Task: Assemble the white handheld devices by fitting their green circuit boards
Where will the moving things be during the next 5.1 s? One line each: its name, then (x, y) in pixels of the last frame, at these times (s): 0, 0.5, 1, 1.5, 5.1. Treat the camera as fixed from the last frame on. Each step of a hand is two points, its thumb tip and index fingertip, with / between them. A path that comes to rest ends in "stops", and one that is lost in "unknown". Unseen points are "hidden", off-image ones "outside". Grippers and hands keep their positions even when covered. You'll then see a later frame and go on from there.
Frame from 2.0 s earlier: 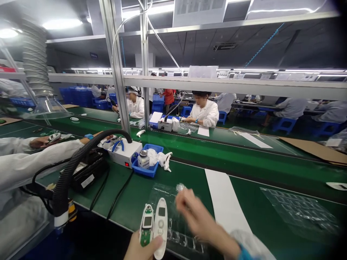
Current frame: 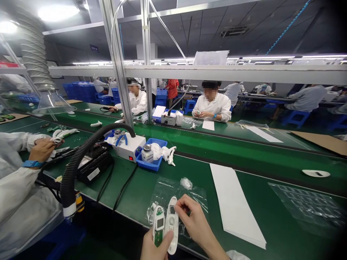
white device body with green circuit board: (159, 226) (159, 228) (103, 249) outside (233, 222)
white oval front cover with buttons: (172, 225) (172, 227) (147, 227) (58, 247) (238, 225)
right hand: (177, 204)/(179, 214) (175, 211)/(179, 213) (145, 220)/(145, 223) (69, 223)/(66, 246) (257, 216)/(252, 218)

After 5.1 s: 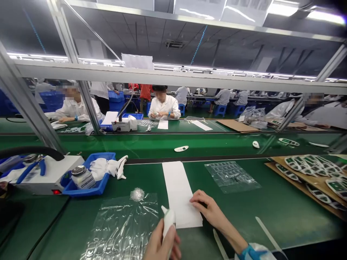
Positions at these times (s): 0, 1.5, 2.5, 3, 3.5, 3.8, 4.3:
white device body with green circuit board: (169, 225) (150, 233) (146, 231) (151, 193) (164, 139) stops
white oval front cover with buttons: (172, 225) (151, 232) (148, 230) (151, 191) (165, 138) stops
white device body with green circuit board: (121, 168) (121, 168) (121, 168) (121, 168) (121, 168) (137, 165) (131, 190)
white oval front cover with buttons: (181, 149) (181, 149) (181, 149) (181, 149) (181, 149) (139, 145) (127, 207)
left hand: (173, 225)/(174, 223) (150, 209)/(166, 229) (158, 214)/(168, 225) (139, 196)/(146, 192) (125, 168)/(127, 170) (133, 169)/(135, 166) (142, 197)/(138, 194)
right hand: (192, 204)/(189, 207) (157, 210)/(161, 216) (155, 212)/(161, 217) (162, 177)/(161, 179) (154, 147)/(155, 146) (148, 147)/(150, 146) (146, 186)/(146, 191)

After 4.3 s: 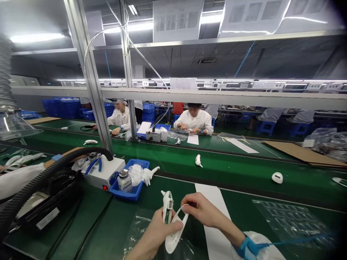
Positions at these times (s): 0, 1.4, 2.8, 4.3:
white device body with green circuit board: (168, 207) outside outside outside
white oval front cover with buttons: (176, 230) outside outside outside
left hand: (181, 220)/(174, 214) outside outside outside
right hand: (184, 208)/(183, 213) outside outside outside

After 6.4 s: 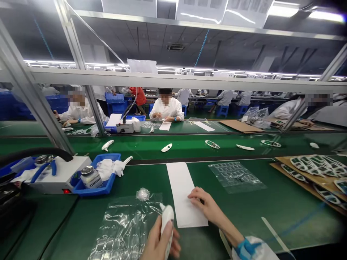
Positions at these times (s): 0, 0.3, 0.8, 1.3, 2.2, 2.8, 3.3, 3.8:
white device body with green circuit board: hidden (178, 207) (178, 211) (174, 213) (167, 178) (181, 132) stops
white oval front cover with buttons: hidden (180, 207) (179, 211) (175, 213) (168, 178) (181, 131) stops
white device body with green circuit board: (212, 144) (212, 144) (212, 144) (212, 144) (212, 144) (187, 140) (177, 147) (158, 159)
right hand: (190, 201)/(187, 203) (190, 197)/(190, 201) (187, 194)/(189, 199) (175, 197)/(177, 203) (171, 171)/(168, 170) (188, 145)/(189, 143) (183, 153)/(179, 157) (169, 171)/(167, 171)

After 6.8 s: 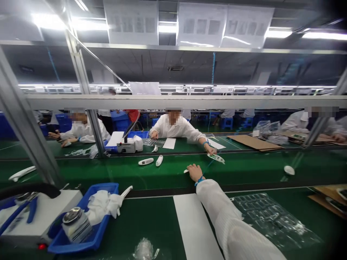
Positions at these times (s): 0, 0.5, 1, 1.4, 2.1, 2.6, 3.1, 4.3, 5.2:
white oval front cover with buttons: (189, 170) outside outside hidden hidden hidden hidden hidden hidden
right hand: (184, 169)/(185, 165) outside outside outside outside outside unknown

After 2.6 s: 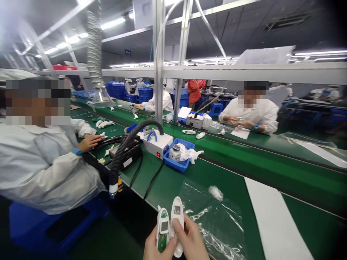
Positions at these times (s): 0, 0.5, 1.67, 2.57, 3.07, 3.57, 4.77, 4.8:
white device body with green circuit board: (163, 230) (90, 230) (125, 248) (187, 236) (224, 245) (264, 253) (262, 249) (262, 249)
white oval front cover with buttons: (177, 225) (108, 217) (153, 242) (192, 237) (229, 247) (270, 257) (264, 249) (264, 249)
left hand: (178, 234)/(170, 225) (88, 216)/(102, 220) (121, 229)/(136, 234) (196, 236)/(192, 224) unknown
right hand: (175, 216)/(174, 218) (112, 200)/(106, 218) (159, 228)/(143, 238) outside/(186, 231) unknown

